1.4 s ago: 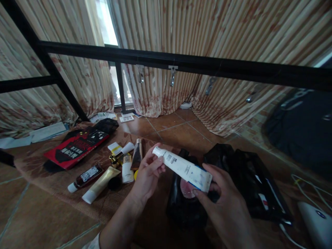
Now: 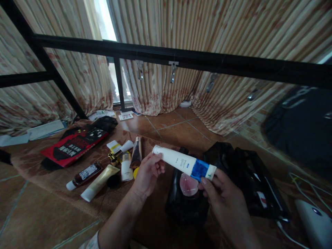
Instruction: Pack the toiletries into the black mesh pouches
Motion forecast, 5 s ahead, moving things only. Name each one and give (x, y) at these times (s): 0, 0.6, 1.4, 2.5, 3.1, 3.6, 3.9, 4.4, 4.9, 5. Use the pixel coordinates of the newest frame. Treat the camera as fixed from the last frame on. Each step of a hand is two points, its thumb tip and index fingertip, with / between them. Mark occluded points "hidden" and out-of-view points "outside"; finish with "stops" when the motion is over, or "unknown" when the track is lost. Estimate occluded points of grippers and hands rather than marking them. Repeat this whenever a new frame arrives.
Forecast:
white tube with blue band: (184, 163) (180, 165) (181, 168) (182, 167) (184, 169) (184, 174) (184, 174) (192, 172) (217, 166) (216, 166)
left hand: (163, 154)/(161, 158) (169, 158)/(168, 161) (169, 161)/(169, 162) (171, 162)/(170, 164) (173, 163)/(172, 165) (177, 169)/(176, 168) (177, 170)/(176, 168) (174, 166)/(179, 165) stops
right hand: (202, 177)/(201, 173) (194, 180)/(199, 163) (190, 179)/(202, 162) (193, 180)/(202, 162) (191, 181)/(197, 167) (190, 183)/(189, 180) (190, 183)/(189, 183) (192, 182)/(191, 184) (216, 174)/(204, 169) (212, 172)/(203, 169)

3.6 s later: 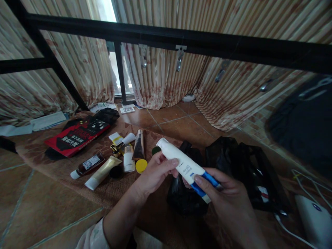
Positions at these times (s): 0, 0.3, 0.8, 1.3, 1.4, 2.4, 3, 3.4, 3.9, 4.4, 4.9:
white tube with blue band: (187, 167) (187, 167) (195, 165) (222, 159) (222, 159) (219, 159) (214, 159) (208, 160) (203, 160) (202, 161) (198, 161)
left hand: (181, 161)/(179, 161) (181, 162)/(179, 161) (177, 159)/(183, 157) (176, 158)/(182, 155) (176, 158)/(182, 155) (186, 165)/(175, 169) (184, 163)/(174, 170) (183, 160)/(174, 170) (181, 160)/(173, 169) (181, 159)/(173, 168) (181, 156)/(178, 163)
right hand: (193, 176)/(192, 173) (194, 176)/(192, 175) (195, 175)/(193, 176) (221, 167)/(208, 162) (217, 165)/(207, 162) (220, 161)/(209, 162) (215, 161)/(204, 163) (209, 163)/(197, 165) (204, 165)/(192, 166) (202, 165)/(192, 165) (199, 168)/(191, 164)

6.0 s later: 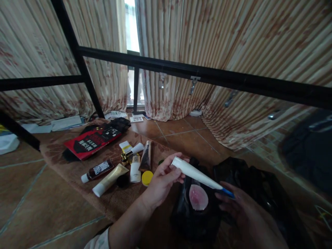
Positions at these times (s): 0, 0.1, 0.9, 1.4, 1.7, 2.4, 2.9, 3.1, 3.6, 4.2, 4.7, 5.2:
white tube with blue band: (200, 177) (199, 178) (202, 179) (203, 180) (203, 181) (202, 182) (201, 185) (202, 188) (238, 198) (237, 216) (205, 192) (192, 195)
left hand: (182, 170)/(182, 155) (181, 169)/(180, 153) (182, 169)/(177, 153) (184, 170)/(178, 155) (184, 171)/(179, 156) (185, 171)/(179, 157) (185, 171)/(179, 156) (189, 176)/(184, 157) (194, 186)/(189, 164) (185, 186)/(189, 170) stops
right hand: (233, 191)/(222, 187) (226, 195)/(221, 184) (216, 193)/(219, 180) (216, 193)/(218, 180) (216, 193)/(217, 180) (214, 195)/(215, 181) (213, 194)/(212, 183) (209, 195)/(208, 185) (240, 200)/(235, 185) (228, 206)/(215, 200) (211, 193)/(200, 187) (201, 203)/(196, 191)

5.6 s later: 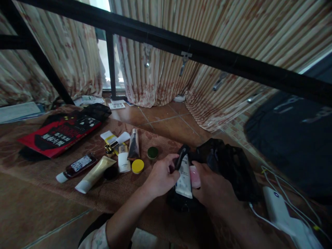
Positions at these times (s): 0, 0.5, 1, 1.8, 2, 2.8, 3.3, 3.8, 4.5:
white tube with blue band: (184, 178) (184, 178) (184, 178) (184, 178) (184, 178) (174, 176) (168, 175) hidden hidden
round jar with pink lid: (195, 177) (204, 179) (209, 178) (187, 184) (183, 188) hidden hidden hidden (175, 190)
left hand: (175, 173)/(181, 158) (176, 173)/(182, 159) (184, 179)/(186, 162) (184, 170)/(185, 160) (180, 171)/(183, 163) (176, 178)/(180, 176) (174, 182)/(177, 176) (173, 174)/(176, 175) (178, 172)/(176, 172)
right hand: (195, 183)/(192, 165) (201, 181)/(201, 165) (212, 181)/(206, 165) (191, 189)/(184, 179) (192, 186)/(187, 175) (182, 193)/(178, 190) (181, 175)/(182, 178) (181, 171)/(177, 172) (187, 176)/(198, 161)

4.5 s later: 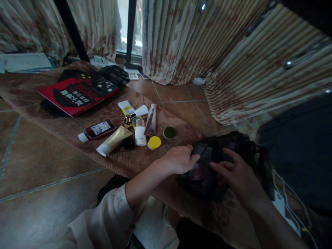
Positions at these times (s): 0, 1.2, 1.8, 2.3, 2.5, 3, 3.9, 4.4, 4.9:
white tube with blue band: hidden hidden hidden hidden hidden hidden hidden (218, 160) (242, 167)
black mesh pouch: (201, 172) (202, 173) (201, 173) (202, 172) (204, 173) (202, 171) (202, 172) (206, 168) (216, 170)
left hand: (199, 156)/(193, 155) (189, 169)/(191, 164) (188, 171)/(189, 163) (189, 169)/(189, 162) (189, 171)/(190, 164) (188, 174)/(190, 166) (188, 171)/(189, 163) (183, 178)/(194, 162) (194, 198)/(211, 151)
right hand: (209, 162)/(219, 150) (217, 174)/(211, 170) (200, 185)/(196, 173) (209, 188)/(202, 180) (213, 169)/(211, 167) (205, 167)/(198, 168) (215, 161)/(212, 159) (222, 199)/(226, 185) (212, 188)/(222, 167)

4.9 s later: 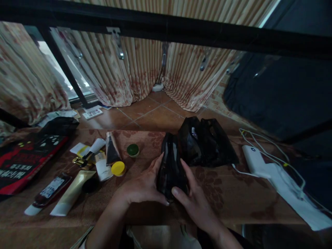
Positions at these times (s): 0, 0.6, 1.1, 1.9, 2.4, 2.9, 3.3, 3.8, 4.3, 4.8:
white tube with blue band: (175, 158) (179, 157) (181, 160) (177, 168) stops
left hand: (168, 206)/(166, 151) (171, 199)/(169, 161) (168, 194)/(170, 161) (166, 207)/(165, 160) (171, 196)/(183, 180) (177, 190)/(180, 189) stops
right hand: (174, 187)/(181, 160) (175, 176)/(177, 156) (190, 167)/(177, 156) (182, 209)/(189, 185) (182, 196)/(183, 177) (185, 195)/(180, 184) (184, 196)/(183, 180) (177, 191)/(181, 191) (178, 189)/(178, 196) (181, 193)/(184, 194)

